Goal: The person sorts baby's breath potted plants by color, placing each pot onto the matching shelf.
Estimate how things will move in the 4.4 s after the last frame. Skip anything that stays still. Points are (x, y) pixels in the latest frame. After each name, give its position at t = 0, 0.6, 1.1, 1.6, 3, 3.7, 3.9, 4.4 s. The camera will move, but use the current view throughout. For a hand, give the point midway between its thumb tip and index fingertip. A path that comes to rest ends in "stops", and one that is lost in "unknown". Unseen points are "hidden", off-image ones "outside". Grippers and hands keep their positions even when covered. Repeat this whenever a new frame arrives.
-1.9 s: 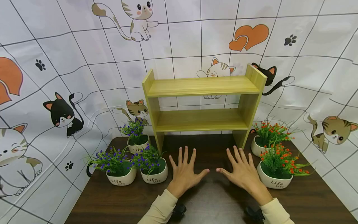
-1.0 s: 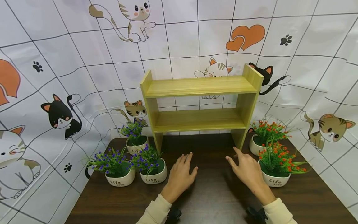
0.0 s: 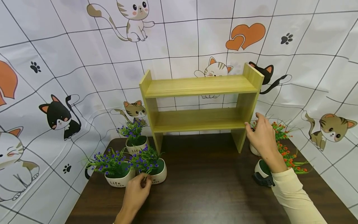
white pot with purple flowers: (152, 167) (152, 167) (152, 167) (153, 168) (162, 164) (173, 156) (177, 152) (190, 142)
left hand: (149, 177) (142, 174) (144, 167) (149, 169) (159, 165) (168, 157) (171, 154) (185, 145)
right hand: (249, 117) (247, 109) stops

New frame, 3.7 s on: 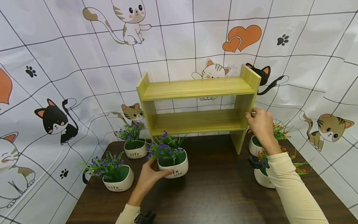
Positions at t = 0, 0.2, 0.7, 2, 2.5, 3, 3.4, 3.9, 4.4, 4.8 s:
white pot with purple flowers: (171, 159) (175, 155) (189, 145) (216, 125) (222, 120) (226, 116) (228, 113) (229, 113) stops
left hand: (166, 160) (170, 157) (184, 148) (209, 127) (217, 122) (220, 119) (221, 115) (219, 114) stops

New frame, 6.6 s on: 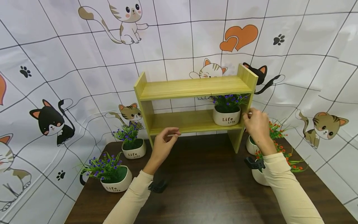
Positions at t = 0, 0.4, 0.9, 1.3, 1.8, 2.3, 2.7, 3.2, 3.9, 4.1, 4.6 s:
white pot with purple flowers: (114, 175) (114, 175) (114, 175) (114, 175) (114, 175) (114, 175) (114, 175) (116, 174) (121, 174) (121, 173) (124, 172)
left hand: (177, 132) (159, 148) (139, 158) (124, 168) (110, 180) (98, 180) (99, 178) (108, 176) (118, 177) stops
right hand: (243, 112) (242, 112) (243, 112) (242, 112) (242, 112) (243, 107) (246, 103) (245, 105) stops

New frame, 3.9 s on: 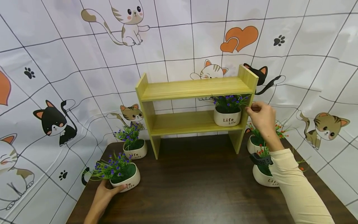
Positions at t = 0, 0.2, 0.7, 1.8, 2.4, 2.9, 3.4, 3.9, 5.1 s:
white pot with purple flowers: (122, 174) (123, 173) (125, 172) (137, 158) (150, 148) (163, 139) (175, 130) (185, 124) (197, 116)
left hand: (120, 177) (121, 176) (122, 176) (134, 162) (147, 153) (159, 144) (171, 136) (179, 128) (190, 118)

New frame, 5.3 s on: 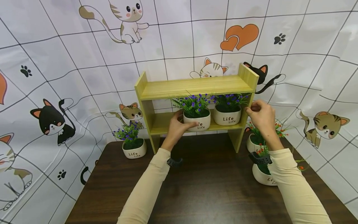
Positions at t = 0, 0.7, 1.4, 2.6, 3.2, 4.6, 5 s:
left hand: (189, 115) (191, 113) (191, 112) (179, 117) (163, 126) (119, 140) (122, 143)

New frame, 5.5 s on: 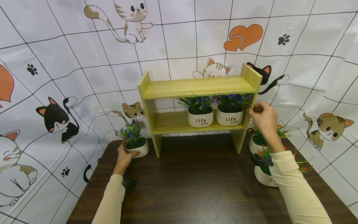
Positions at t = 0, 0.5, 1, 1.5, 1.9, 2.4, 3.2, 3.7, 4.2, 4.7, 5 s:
white pot with purple flowers: (135, 142) (135, 143) (135, 144) (137, 145) (136, 145) (134, 142) (134, 139) (136, 137) (140, 135) (147, 133) (153, 131)
left hand: (131, 145) (130, 146) (132, 147) (133, 147) (133, 147) (130, 146) (129, 145) (131, 143) (136, 141) (142, 139) (147, 137)

